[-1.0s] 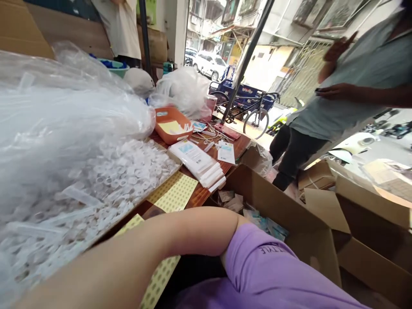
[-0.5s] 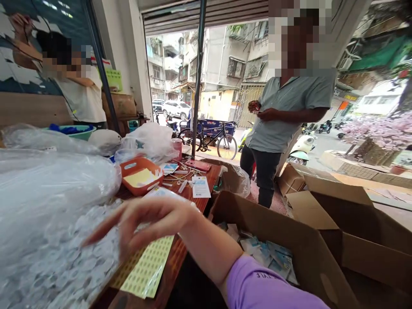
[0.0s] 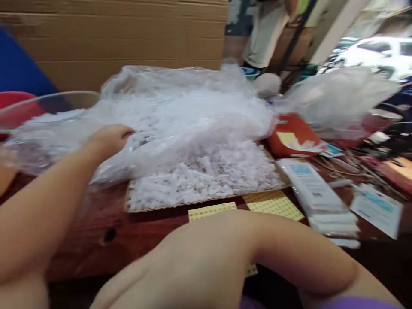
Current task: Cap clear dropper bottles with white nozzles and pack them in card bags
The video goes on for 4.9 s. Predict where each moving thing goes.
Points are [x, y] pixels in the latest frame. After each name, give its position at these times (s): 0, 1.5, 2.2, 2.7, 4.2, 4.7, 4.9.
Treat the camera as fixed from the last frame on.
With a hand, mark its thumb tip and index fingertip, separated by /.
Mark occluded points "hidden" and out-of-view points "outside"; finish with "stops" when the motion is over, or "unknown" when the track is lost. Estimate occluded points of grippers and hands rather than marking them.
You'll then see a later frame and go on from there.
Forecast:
yellow sticker sheet: [218, 219] [218, 219] [218, 219] [218, 219] [219, 243] [215, 251] [210, 252]
clear plastic dropper tube: hidden [194, 190] [195, 194] [177, 185] stops
left hand: [134, 138]/[135, 135] [184, 188]/[190, 184] [179, 191]/[190, 185] [154, 173]/[166, 154] [218, 268]/[226, 229] [218, 245]/[224, 226] [209, 226]/[220, 213]
right hand: outside [197, 187]/[201, 187] [196, 182]/[202, 182] [239, 212]/[241, 212] [228, 213]/[229, 214] [228, 214]/[230, 211] [228, 217]/[230, 218]

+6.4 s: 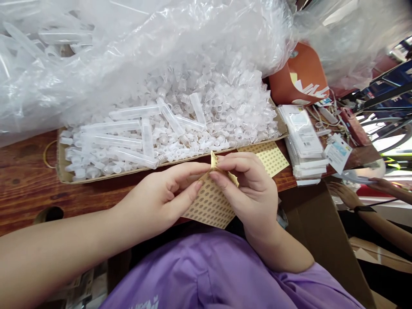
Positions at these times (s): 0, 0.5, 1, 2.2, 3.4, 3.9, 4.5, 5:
yellow sticker sheet: [210, 199] [210, 200] [209, 205] [202, 212] stops
left hand: [201, 187]/[217, 174] [199, 189]/[220, 175] [203, 186]/[215, 178] outside [207, 169]/[180, 151] [208, 174]/[180, 165] [205, 174]/[188, 168] [206, 178]/[184, 171]
right hand: [213, 175]/[213, 171] [212, 176]/[211, 173] [216, 177]/[216, 176] [206, 205]/[207, 208] [235, 151]/[225, 157] [230, 153]/[229, 158] [237, 154]/[232, 158] [235, 154]/[229, 160]

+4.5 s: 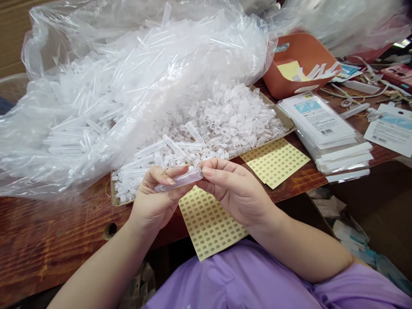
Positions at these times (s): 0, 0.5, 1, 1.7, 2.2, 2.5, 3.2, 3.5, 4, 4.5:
yellow sticker sheet: [210, 220] [210, 220] [210, 220] [215, 215] [223, 223] [223, 227] [220, 222] stops
clear plastic dropper tube: [180, 180] [178, 180] [179, 185] [179, 152] [179, 136] stops
left hand: [190, 189]/[171, 188] [189, 193]/[169, 190] [192, 195]/[170, 193] [174, 142]/[183, 137] [224, 201]/[226, 190] [221, 188]/[218, 184] [217, 193]/[229, 188] [216, 193]/[226, 185] [215, 191]/[222, 190] [214, 184]/[216, 171]
right hand: [202, 173]/[205, 175] [199, 173]/[204, 176] [200, 176]/[202, 171] [228, 177]/[223, 173] [227, 194]/[223, 175] [229, 188]/[224, 178] [231, 190]/[220, 188] [229, 190]/[219, 188] [224, 185]/[222, 186] [236, 189]/[237, 190]

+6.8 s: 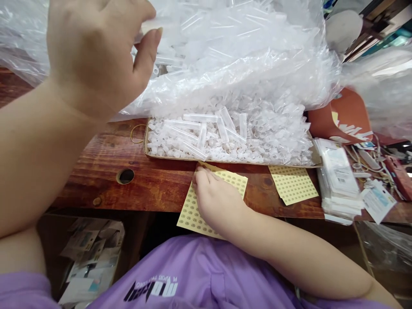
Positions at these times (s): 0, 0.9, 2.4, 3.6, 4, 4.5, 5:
yellow sticker sheet: [209, 203] [212, 204] [211, 195] [219, 193] stops
clear plastic dropper tube: [147, 30] hidden [141, 127] [236, 116] [231, 128] [232, 131] [216, 140]
right hand: [201, 184]/[194, 180] [201, 183]/[196, 180] [201, 181]/[191, 176] [254, 119]/[249, 127] [256, 123]/[246, 136] [243, 132]/[241, 135] [274, 114]/[275, 117]

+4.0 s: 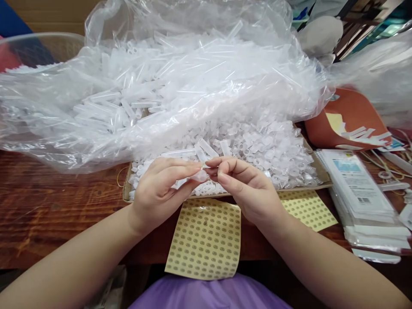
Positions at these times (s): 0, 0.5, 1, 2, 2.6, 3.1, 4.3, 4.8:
yellow sticker sheet: [205, 238] [205, 238] [205, 238] [221, 277] outside outside outside [198, 280]
cardboard tray of white nozzles: [225, 159] [225, 159] [225, 159] [225, 159] [223, 164] [217, 174] [200, 144] [212, 112]
clear plastic dropper tube: [198, 175] [202, 177] [188, 187] [189, 267] [170, 298] [174, 290] [186, 283] [200, 280]
left hand: [199, 179]/[207, 175] [202, 179]/[208, 176] [194, 192]/[195, 190] [193, 264]/[200, 255] [176, 301]/[187, 284] [178, 297]/[187, 279] [183, 283]/[185, 288] [193, 286]/[204, 277]
right hand: [218, 173]/[217, 180] [212, 177]/[212, 180] [242, 154]/[244, 157] [235, 241]/[228, 223] [217, 211]/[216, 205] [219, 173]/[225, 167] [231, 188]/[237, 181] [254, 167]/[261, 154]

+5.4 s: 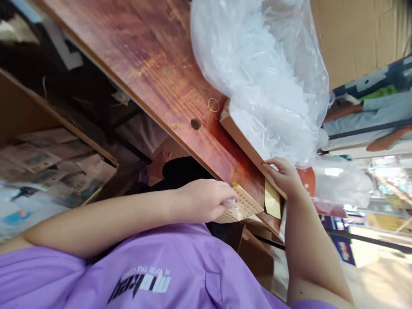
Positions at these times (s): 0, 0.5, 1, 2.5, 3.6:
yellow sticker sheet: [238, 206] [267, 193] [267, 182] [250, 181] [244, 180]
cardboard tray of white nozzles: [257, 137] [246, 147] stops
clear plastic dropper tube: [229, 203] [249, 193] [254, 177] [244, 173] [239, 175]
left hand: [227, 204]/[232, 205] [249, 192]/[258, 195] [251, 172]/[259, 176] [247, 170]/[245, 168] [240, 171]/[240, 164]
right hand: [260, 165]/[260, 166] [290, 198]/[274, 186] [273, 191]/[276, 183] [254, 189]/[249, 179] [252, 184]/[247, 172]

